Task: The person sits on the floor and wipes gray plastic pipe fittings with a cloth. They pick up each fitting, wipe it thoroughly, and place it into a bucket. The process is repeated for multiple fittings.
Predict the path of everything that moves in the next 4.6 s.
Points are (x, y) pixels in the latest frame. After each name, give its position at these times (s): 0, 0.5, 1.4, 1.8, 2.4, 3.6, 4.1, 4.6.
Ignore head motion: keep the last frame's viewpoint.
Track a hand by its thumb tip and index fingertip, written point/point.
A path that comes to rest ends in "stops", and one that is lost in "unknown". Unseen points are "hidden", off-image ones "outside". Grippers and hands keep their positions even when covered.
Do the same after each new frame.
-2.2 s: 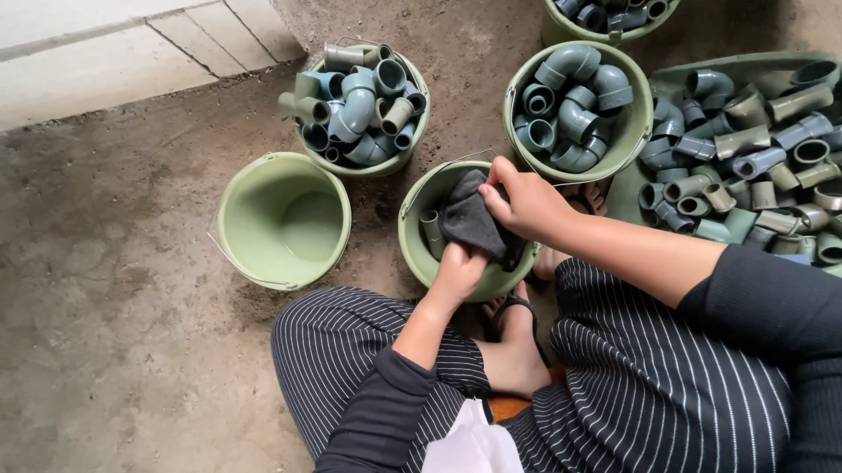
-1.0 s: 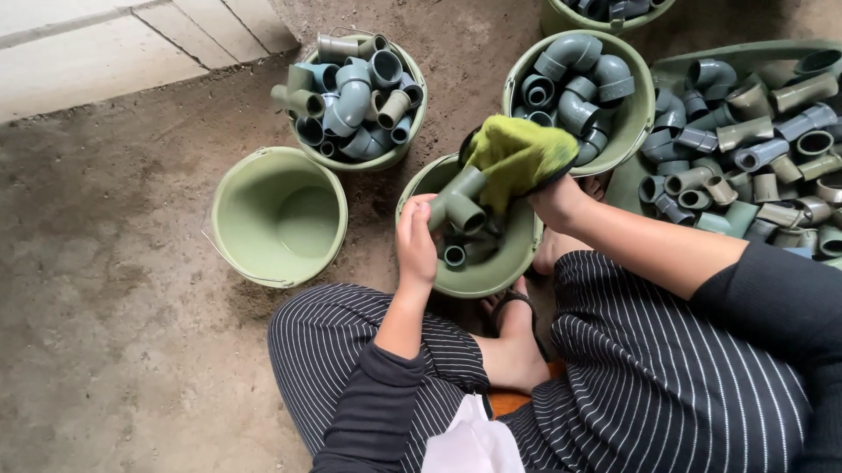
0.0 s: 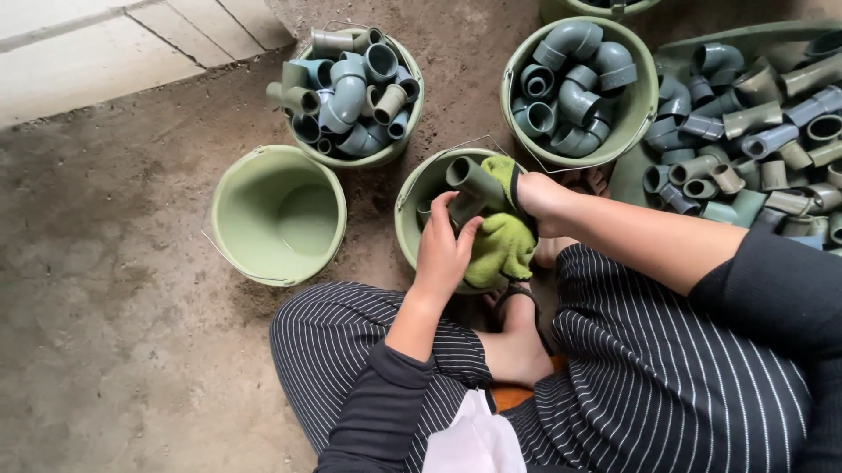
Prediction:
green and dark gray cloth: (501, 236) (516, 221) (474, 219) (514, 234) (486, 226) (527, 268) (466, 204) (504, 249)
gray-green T-shaped pipe fitting: (474, 188) (475, 194) (478, 256) (483, 246) (437, 233) (463, 265) (466, 255) (458, 213)
left hand: (480, 219)/(454, 195) (477, 222)/(456, 193) (474, 237)/(451, 230) (510, 264)/(485, 232) (440, 224)/(436, 203) (460, 222)/(466, 244) (455, 218)/(462, 232) (430, 200)/(444, 202)
right hand: (476, 194)/(476, 185) (491, 193)/(486, 152) (465, 209)/(468, 203) (472, 196)/(484, 220) (475, 194)/(461, 214) (499, 254)/(481, 244) (496, 223)/(484, 221) (480, 224)/(480, 235)

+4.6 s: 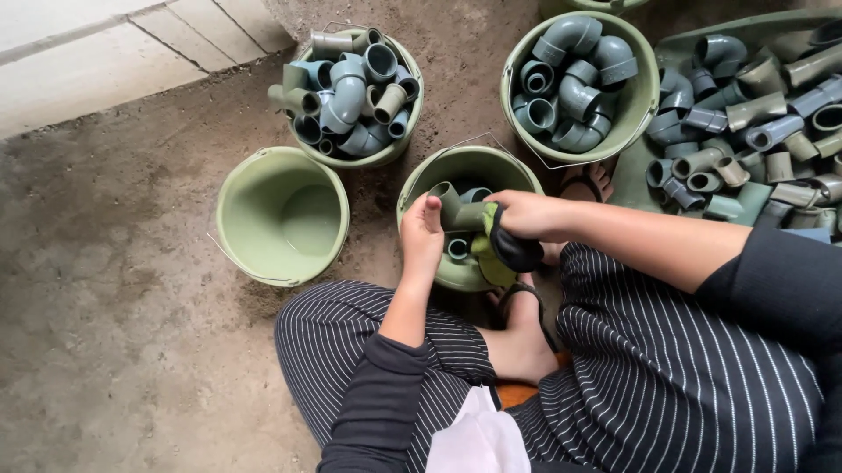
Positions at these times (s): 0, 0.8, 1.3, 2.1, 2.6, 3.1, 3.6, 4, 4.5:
green and dark gray cloth: (507, 247) (502, 233) (506, 273) (494, 202) (510, 235) (504, 189) (506, 251) (500, 248) (462, 191)
gray-green T-shaped pipe fitting: (460, 212) (462, 243) (470, 286) (462, 238) (460, 224) (449, 206) (454, 203) (441, 204) (435, 208)
left hand: (432, 199)/(446, 201) (431, 201)/(448, 221) (460, 213)/(471, 234) (411, 200)/(446, 233) (444, 215)/(450, 195) (430, 210)/(438, 193) (426, 205)/(445, 184) (411, 205)/(438, 204) (418, 199)/(430, 190)
right hand: (482, 222)/(482, 234) (477, 230)/(482, 240) (502, 264)/(494, 259) (509, 238)/(492, 221) (487, 201)/(504, 231) (497, 220)/(493, 208) (472, 230)/(489, 247) (487, 230)/(476, 233) (459, 204)/(461, 150)

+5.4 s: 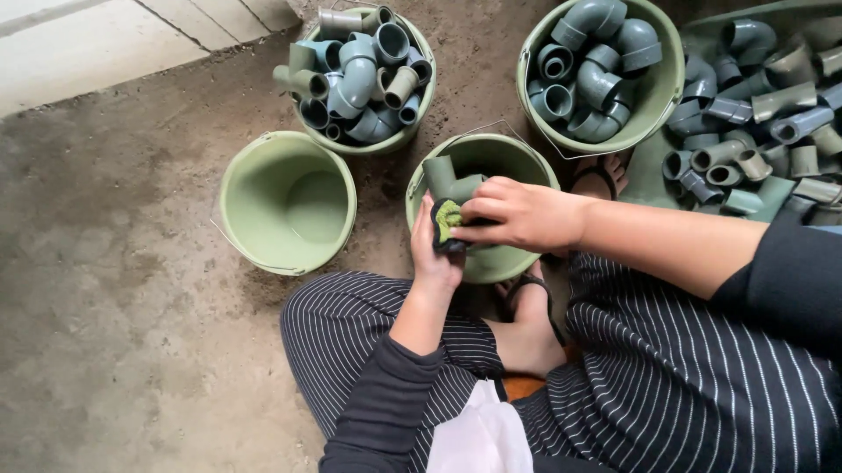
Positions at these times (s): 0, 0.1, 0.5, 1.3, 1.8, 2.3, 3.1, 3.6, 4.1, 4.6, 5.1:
green and dark gray cloth: (449, 223) (452, 222) (448, 218) (488, 215) (497, 228) (474, 198) (497, 227) (512, 228) (529, 192) (540, 170) (528, 270)
gray-green T-shaped pipe fitting: (450, 184) (451, 182) (451, 182) (452, 194) (457, 197) (444, 191) (458, 202) (449, 184) (471, 170) stops
blue-gray elbow pipe fitting: (553, 104) (553, 104) (553, 104) (553, 104) (553, 104) (553, 104) (553, 104) (553, 104) (553, 104) (546, 107) (474, 202)
left hand: (425, 198)/(437, 179) (436, 200)/(443, 180) (433, 207)/(447, 191) (461, 201)/(433, 181) (439, 204)/(437, 182) (406, 203)/(442, 170) (422, 191)/(467, 186) (432, 192)/(453, 192) (454, 201)/(456, 191) (464, 194)/(479, 185) (451, 197)/(471, 181)
right hand: (471, 242)/(454, 233) (478, 225)/(455, 218) (458, 245)/(460, 228) (480, 208)/(497, 201) (481, 192)/(483, 200) (474, 204)/(470, 169) (486, 206)/(471, 192) (514, 211)/(493, 199) (558, 146)/(551, 132) (567, 142)/(534, 127) (540, 223)/(493, 214)

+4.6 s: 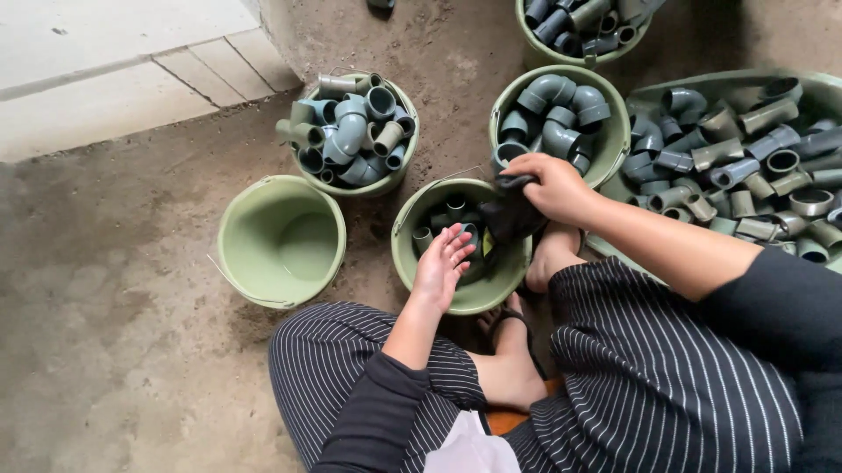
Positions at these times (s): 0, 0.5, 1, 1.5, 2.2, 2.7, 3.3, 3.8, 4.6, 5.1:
green and dark gray cloth: (510, 210) (496, 291) (468, 242) (448, 217) (463, 234) (463, 234) (463, 234) (488, 231) (455, 220) (475, 244)
blue-gray elbow pipe fitting: (512, 156) (452, 238) (440, 234) (434, 235) (421, 232) (432, 222) (434, 237) (446, 250) (448, 250) (457, 262)
left hand: (445, 231)/(459, 225) (432, 233)/(450, 219) (423, 227)/(436, 204) (408, 223)/(446, 213) (401, 242)/(395, 206) (419, 229)/(399, 197) (432, 240)/(423, 217) (469, 265)/(437, 222) (466, 268)/(450, 218) (465, 273)/(453, 224)
right hand: (531, 186)/(503, 173) (503, 249)/(464, 242) (452, 214)/(440, 179) (449, 234)/(440, 215) (436, 288)/(429, 281) (462, 290)/(483, 267) (451, 212)/(466, 230) (471, 189)/(501, 207) (471, 259)/(473, 254) (484, 237)/(477, 249)

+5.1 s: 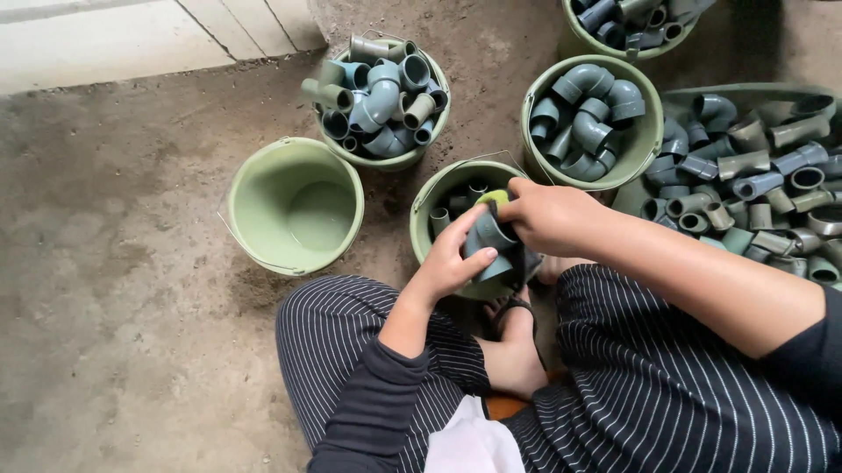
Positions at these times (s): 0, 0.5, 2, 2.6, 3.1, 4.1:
green and dark gray cloth: (507, 226) (501, 255) (483, 222) (532, 241) (542, 221) (461, 226)
blue-gray elbow pipe fitting: (487, 243) (470, 205) (465, 232) (495, 234) (448, 199) hidden
left hand: (495, 255)/(485, 204) (476, 219)/(486, 205) (479, 238)/(468, 207) (505, 246)/(508, 240) (464, 218)/(427, 216) (491, 262)/(472, 222)
right hand: (517, 220)/(508, 232) (515, 221)/(514, 218) (486, 220)/(489, 192) (512, 205)/(512, 216) (540, 171)/(549, 187) (500, 292)/(448, 236)

